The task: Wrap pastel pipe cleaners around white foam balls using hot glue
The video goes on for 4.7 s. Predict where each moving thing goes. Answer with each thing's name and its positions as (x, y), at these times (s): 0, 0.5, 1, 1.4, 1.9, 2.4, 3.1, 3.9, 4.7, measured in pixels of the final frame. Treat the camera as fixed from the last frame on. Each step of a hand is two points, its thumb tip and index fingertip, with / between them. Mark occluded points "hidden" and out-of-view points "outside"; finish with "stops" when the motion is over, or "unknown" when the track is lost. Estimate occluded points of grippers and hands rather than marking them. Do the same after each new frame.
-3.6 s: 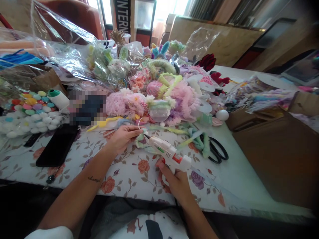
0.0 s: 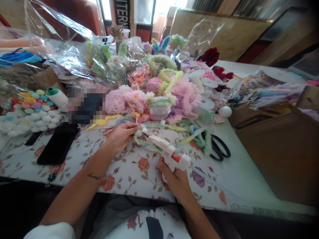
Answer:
white hot glue gun: (170, 151) (172, 151) (174, 150) (173, 152) (174, 151) (173, 150) (174, 151) (193, 153) (261, 150)
right hand: (157, 160)/(159, 168) (158, 159)/(160, 169) (160, 158)/(160, 164) (158, 160)/(160, 167) (158, 160)/(161, 168) (158, 159)/(160, 168) (159, 159)/(161, 166) (178, 160)/(173, 158) (244, 159)/(247, 164)

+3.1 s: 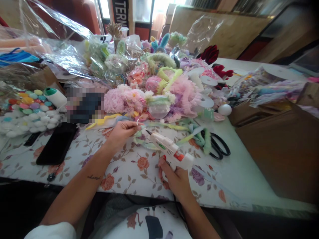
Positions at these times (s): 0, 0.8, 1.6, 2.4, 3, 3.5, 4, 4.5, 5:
white hot glue gun: (173, 149) (192, 152) (260, 147) stops
pastel pipe cleaner with white foam ball and pearl loop: (140, 133) (138, 129) (141, 131) (138, 125) (143, 128) (147, 130) stops
left hand: (144, 128)/(145, 126) (140, 124)/(139, 121) (143, 126)/(139, 124) (137, 119)/(136, 117) (141, 123)/(141, 120) (143, 126)/(145, 126) (144, 129)/(148, 128) (146, 125)/(148, 127) (150, 132)/(149, 127)
right hand: (158, 158)/(160, 165) (177, 159)/(172, 157) (244, 157)/(247, 162) (134, 136)/(144, 130) (145, 134)/(145, 131) (149, 133)/(147, 132) (149, 131)/(150, 131) (149, 131)/(152, 133) (151, 130)/(152, 132)

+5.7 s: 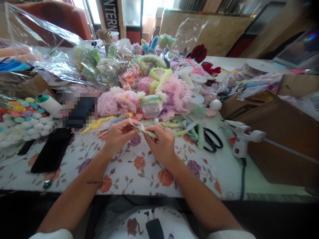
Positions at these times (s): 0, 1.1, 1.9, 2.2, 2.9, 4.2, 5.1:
pastel pipe cleaner with white foam ball and pearl loop: (143, 129) (145, 133) (142, 132) (142, 136) (143, 132) (144, 131) (147, 136)
right hand: (145, 130)/(144, 132) (143, 132)/(145, 134) (144, 134)/(143, 135) (146, 135)/(140, 138) (145, 135)/(142, 135) (141, 132)/(144, 130) (148, 137)/(147, 134)

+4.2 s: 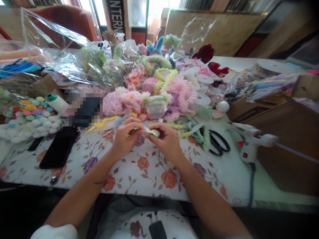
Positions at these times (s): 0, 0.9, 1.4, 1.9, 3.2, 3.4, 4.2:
pastel pipe cleaner with white foam ball and pearl loop: (149, 131) (151, 136) (152, 138) (151, 134) (149, 133) (148, 132) (140, 128)
left hand: (146, 129)/(146, 131) (148, 132)/(147, 131) (149, 134)/(152, 130) (147, 130)/(147, 127) (146, 128)/(145, 130) (145, 127)/(144, 128) (138, 122)/(135, 123)
right hand: (146, 133)/(149, 131) (152, 138)/(152, 135) (152, 139)/(150, 135) (153, 136)/(153, 133) (150, 136)/(149, 132) (152, 136)/(148, 132) (203, 147)/(201, 143)

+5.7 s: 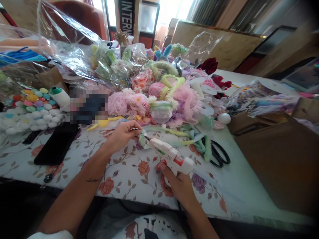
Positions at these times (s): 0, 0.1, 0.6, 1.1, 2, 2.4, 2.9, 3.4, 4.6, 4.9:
white hot glue gun: (172, 155) (172, 156) (171, 154) (174, 154) (173, 154) (173, 155) (171, 155) (174, 155) (266, 164) (257, 157)
right hand: (161, 161)/(159, 169) (160, 162)/(159, 170) (160, 161)/(159, 172) (161, 160)/(162, 170) (160, 161)/(161, 172) (161, 162)/(161, 173) (160, 162)/(160, 174) (160, 162)/(162, 172) (242, 160)/(245, 166) (242, 166)/(247, 175)

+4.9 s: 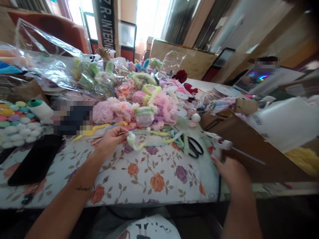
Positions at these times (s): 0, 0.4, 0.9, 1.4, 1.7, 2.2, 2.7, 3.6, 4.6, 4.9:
pastel pipe cleaner with white foam ball and pearl loop: (132, 139) (131, 134) (133, 136) (135, 136) (136, 137) (138, 138) stops
left hand: (133, 133)/(128, 134) (129, 129)/(129, 130) (129, 131)/(130, 131) (130, 133)/(132, 134) (129, 135)/(133, 136) (129, 136)/(134, 137) (134, 135)/(135, 137) (138, 140)/(138, 132) (134, 140)/(138, 138) (139, 142)/(141, 134)
right hand: (211, 154)/(216, 160) (143, 139)/(145, 138) (134, 142)/(137, 136) (141, 140)/(137, 139) (141, 140)/(137, 138) (140, 139)/(140, 139) (140, 138)/(143, 139) (143, 144)/(138, 143) (138, 140)/(141, 141) (141, 139)/(142, 141)

